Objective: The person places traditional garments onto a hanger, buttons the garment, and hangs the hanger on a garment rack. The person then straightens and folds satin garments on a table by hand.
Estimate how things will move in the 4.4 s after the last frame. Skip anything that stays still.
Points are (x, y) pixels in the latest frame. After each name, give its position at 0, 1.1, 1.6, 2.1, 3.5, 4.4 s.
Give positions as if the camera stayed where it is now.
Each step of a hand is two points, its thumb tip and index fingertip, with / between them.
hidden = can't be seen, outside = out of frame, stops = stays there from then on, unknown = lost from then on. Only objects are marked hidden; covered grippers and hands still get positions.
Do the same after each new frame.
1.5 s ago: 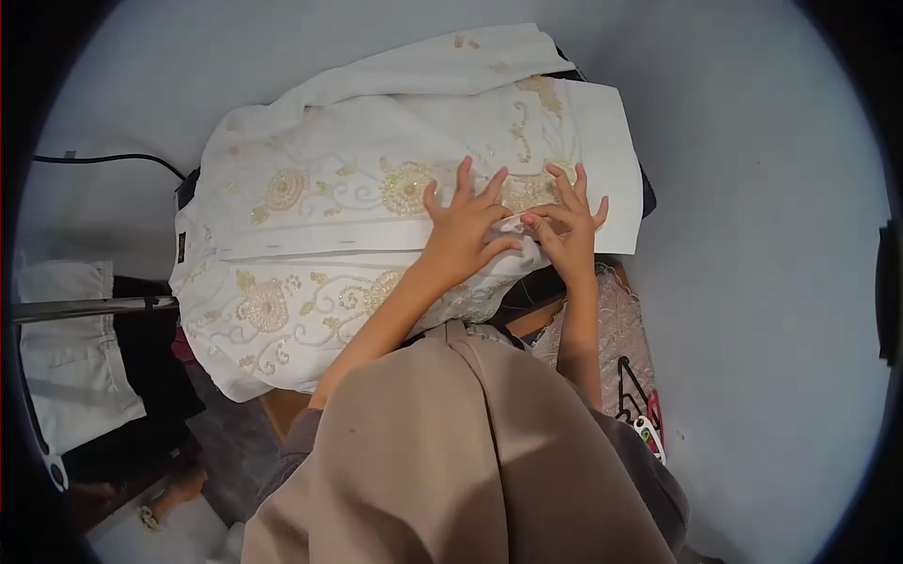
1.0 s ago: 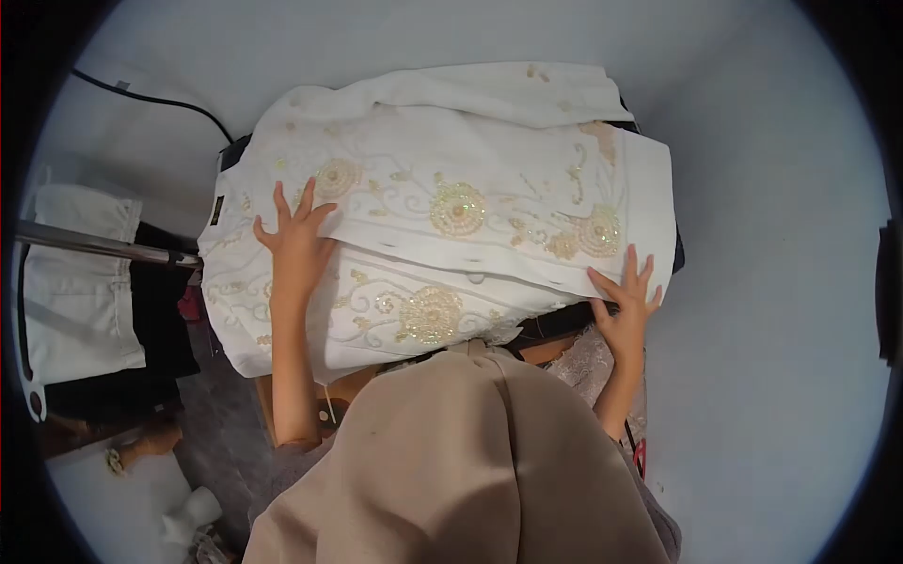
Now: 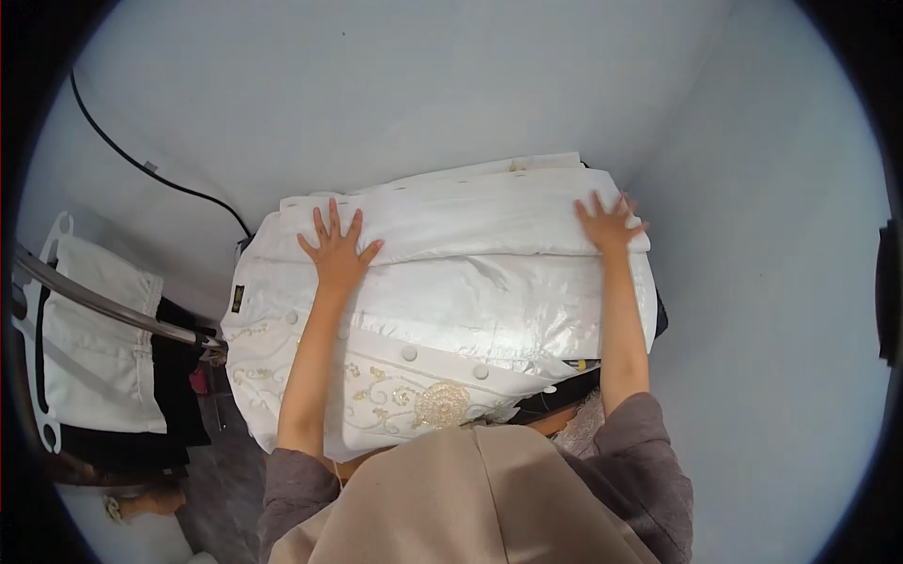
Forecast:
white embroidered jacket: (437, 296) (409, 315) (380, 344) (376, 362) (417, 328) (364, 368)
left hand: (383, 241)/(354, 212) (367, 371)/(358, 334) (318, 384)/(305, 392) (316, 442)/(294, 437) (333, 336)/(316, 312) (253, 420)/(216, 395)
right hand: (577, 205)/(598, 192) (472, 375)/(473, 346) (453, 408)/(460, 409) (427, 467)/(436, 461) (558, 292)/(581, 274) (265, 420)/(229, 392)

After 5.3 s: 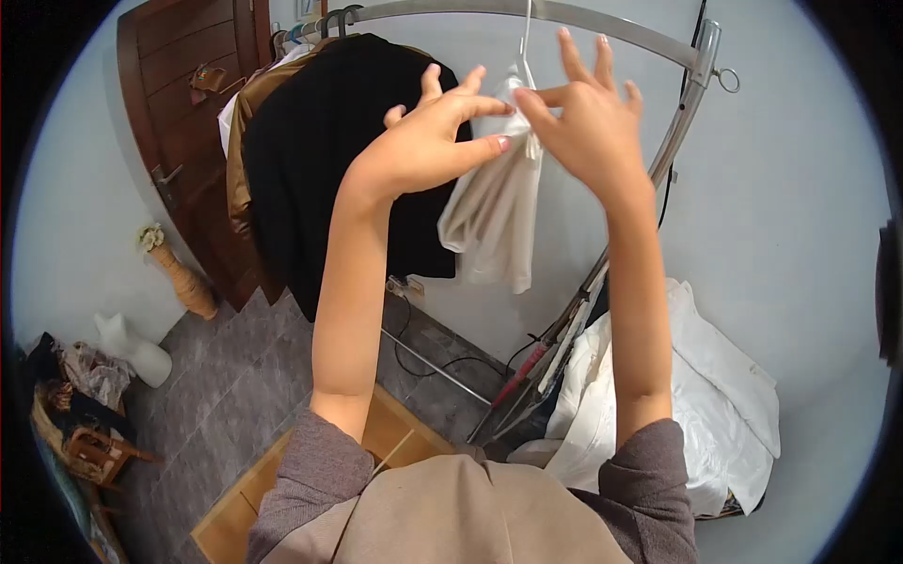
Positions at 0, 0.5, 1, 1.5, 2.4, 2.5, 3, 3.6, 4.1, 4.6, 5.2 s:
white embroidered jacket: (691, 409) (691, 409) (691, 409) (691, 409) (691, 409) (691, 409) (691, 409) (691, 409) (691, 409) (712, 387) (720, 384)
white plastic hanger: (519, 106) (558, 91) (562, 67) (582, 85) (744, 351) (750, 379) (750, 440) (682, 385) (625, 364) (623, 357) (613, 343)
white trousers: (497, 211) (532, 196) (549, 177) (545, 193) (657, 425) (664, 445) (697, 474) (677, 452) (647, 435) (648, 423) (651, 410)
left hand: (503, 149)/(501, 107) (526, 74)/(525, 37) (537, 59)/(530, 37) (553, 69)/(551, 42) (771, 374)/(787, 351) (763, 408)/(783, 379) (744, 453)/(735, 441) (703, 415)/(692, 408) (658, 395)/(648, 390) (640, 386)/(630, 385) (624, 375)/(615, 376)
right hand: (522, 99)/(536, 87) (561, 91)/(562, 66) (572, 57)/(566, 22) (621, 92)/(607, 68) (773, 382)/(798, 362) (770, 405)/(795, 387) (765, 451)/(782, 434) (720, 372)/(726, 350) (664, 355)/(666, 333) (678, 302)/(683, 283) (714, 287)/(715, 290)

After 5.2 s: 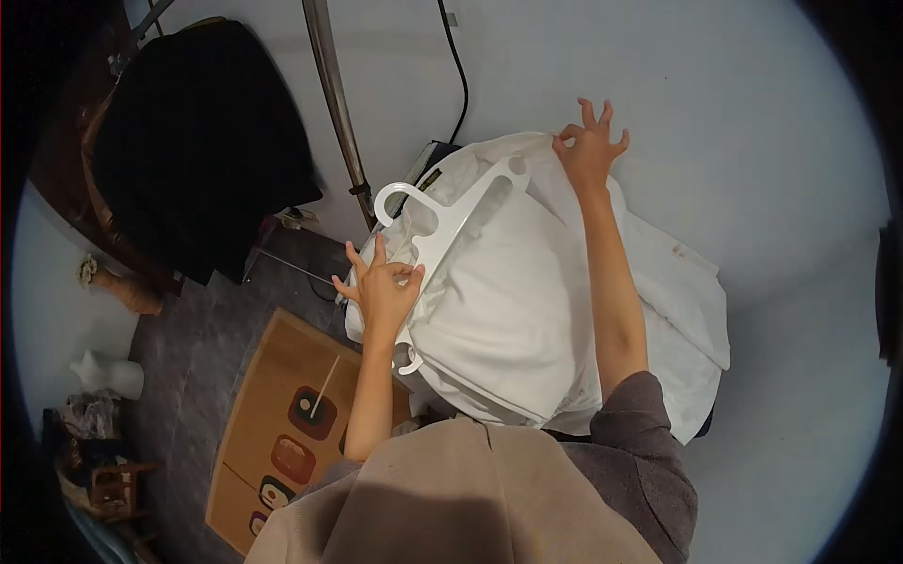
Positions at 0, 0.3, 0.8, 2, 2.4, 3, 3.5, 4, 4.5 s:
white embroidered jacket: (571, 275) (567, 272) (561, 285) (575, 323) (544, 306) (477, 309) (445, 313) (453, 313) (453, 313)
white plastic hanger: (440, 233) (436, 231) (437, 235) (433, 253) (425, 253) (415, 244) (412, 237) (408, 237) (399, 229)
white trousers: (501, 310) (490, 331) (504, 348) (512, 379) (471, 370) (406, 343) stops
left hand: (420, 273)/(412, 276) (421, 260)/(412, 264) (425, 257)/(414, 253) (423, 330)/(422, 305) (399, 361)/(390, 308) (388, 338)/(393, 320) (373, 335)/(387, 294) (369, 335)/(376, 326) (414, 319)/(404, 307)
right hand: (560, 141)/(562, 145) (502, 233)/(505, 238) (605, 318)/(609, 277) (652, 426)/(675, 397) (657, 427)/(677, 425) (401, 360)/(407, 332) (405, 328)/(410, 312) (398, 332)/(403, 320) (424, 339)/(427, 332)

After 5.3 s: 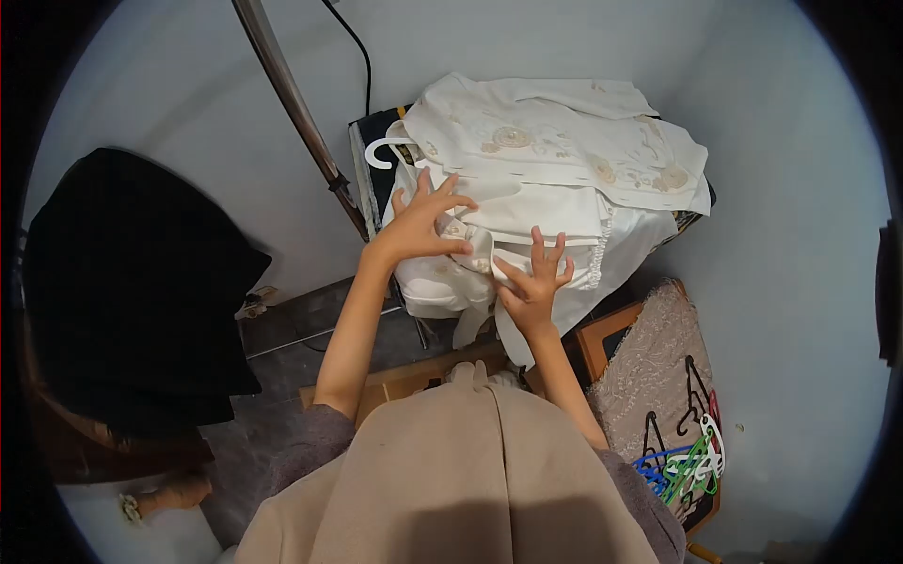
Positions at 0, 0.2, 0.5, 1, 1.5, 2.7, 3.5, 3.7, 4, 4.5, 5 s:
white embroidered jacket: (543, 183) (543, 184) (541, 182) (546, 180) (548, 184) (535, 187) (557, 186) (560, 195) (551, 194) (556, 182) (552, 172)
white plastic hanger: (420, 172) (429, 180) (386, 157) stops
left hand: (476, 255)/(468, 217) (459, 223)/(446, 217) (462, 262)/(454, 236) (444, 262)/(444, 227) (434, 256)/(435, 234) (473, 158)/(441, 155) (579, 247)/(566, 237) (587, 236)/(569, 226) (567, 196)/(551, 195) (567, 171)/(553, 176) (531, 147)/(511, 130)
right hand: (495, 283)/(492, 261) (480, 312)/(473, 290) (496, 296)/(483, 274) (502, 297)/(486, 278) (496, 301)/(482, 286) (495, 255)/(501, 242) (566, 265)/(573, 269) (565, 282)/(577, 286) (562, 297)/(576, 295) (661, 267)/(662, 263) (652, 193)/(648, 178)

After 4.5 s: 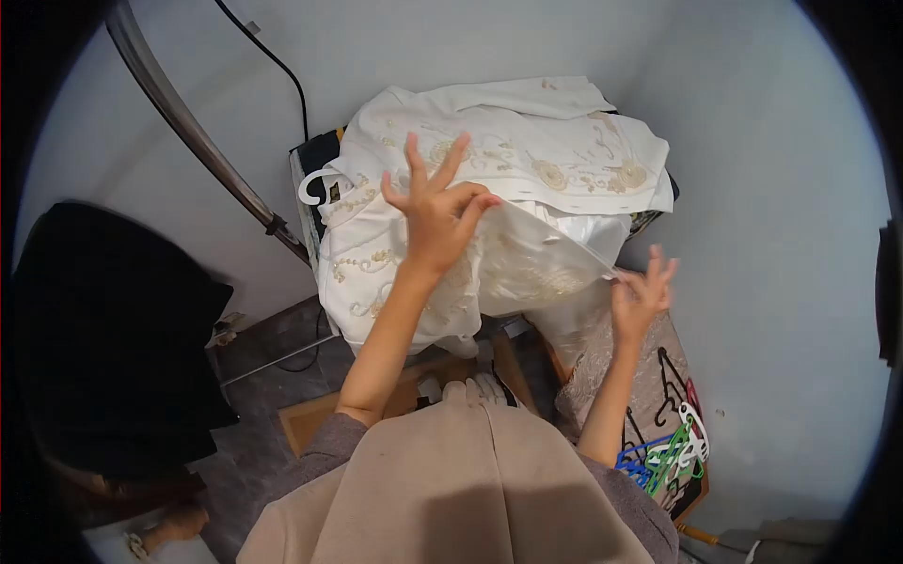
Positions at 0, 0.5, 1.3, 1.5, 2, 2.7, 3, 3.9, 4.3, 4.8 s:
white embroidered jacket: (494, 204) (495, 187) (483, 179) (476, 179) stops
left hand: (499, 199)/(486, 203) (465, 169)/(443, 152) (395, 219)/(383, 207) (415, 207)/(387, 212) (396, 221)/(385, 224) (409, 213)/(397, 210) (412, 215)/(400, 211) (410, 205)/(399, 195) (409, 196)/(399, 197) (403, 195)/(395, 197)
right hand: (616, 280)/(617, 275) (608, 195)/(604, 180) (521, 147)/(512, 139) (465, 152)/(450, 148) (407, 203)/(394, 197) (415, 202)/(404, 202) (421, 208)/(409, 201) (418, 198)/(409, 189) (415, 195)/(410, 183) (411, 191)/(404, 183)

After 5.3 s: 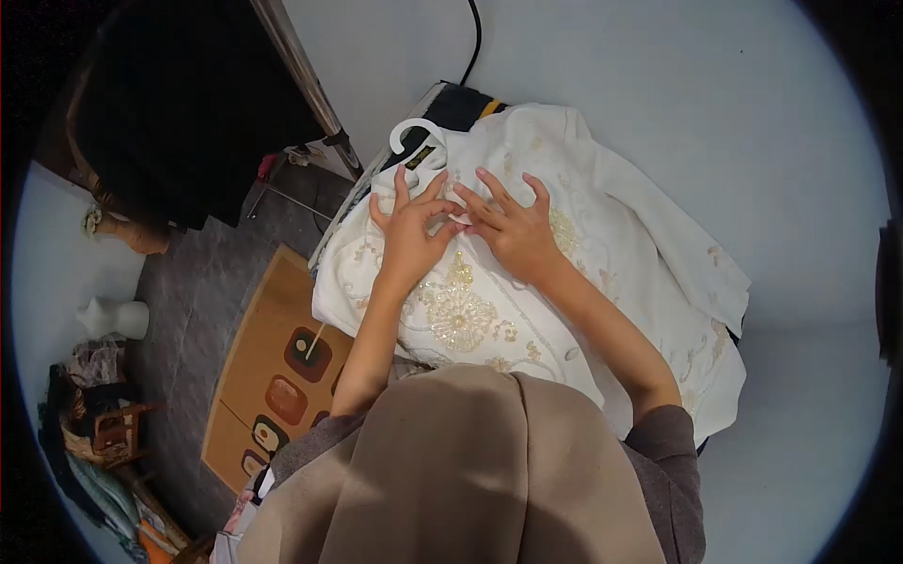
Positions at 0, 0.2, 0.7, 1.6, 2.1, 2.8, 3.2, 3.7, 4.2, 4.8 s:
white embroidered jacket: (536, 275) (536, 273) (541, 272) (538, 273) (543, 275) (557, 293) (550, 301) (550, 306) stops
left hand: (460, 225)/(458, 217) (454, 226)/(456, 220) (462, 227)/(459, 216) (463, 224)/(463, 220) (524, 297)/(516, 272) (501, 313)/(487, 306) (503, 308)/(489, 299) (518, 298)/(506, 289) (515, 301)/(502, 295) (516, 305)/(504, 290)
right hand: (472, 231)/(474, 221) (470, 230)/(475, 217) (477, 230)/(480, 223) (492, 244)/(487, 236) (551, 296)/(545, 282) (536, 307)/(532, 281) (523, 284)/(522, 273) (532, 305)/(530, 288) (530, 312)/(536, 294) (521, 311)/(533, 290)

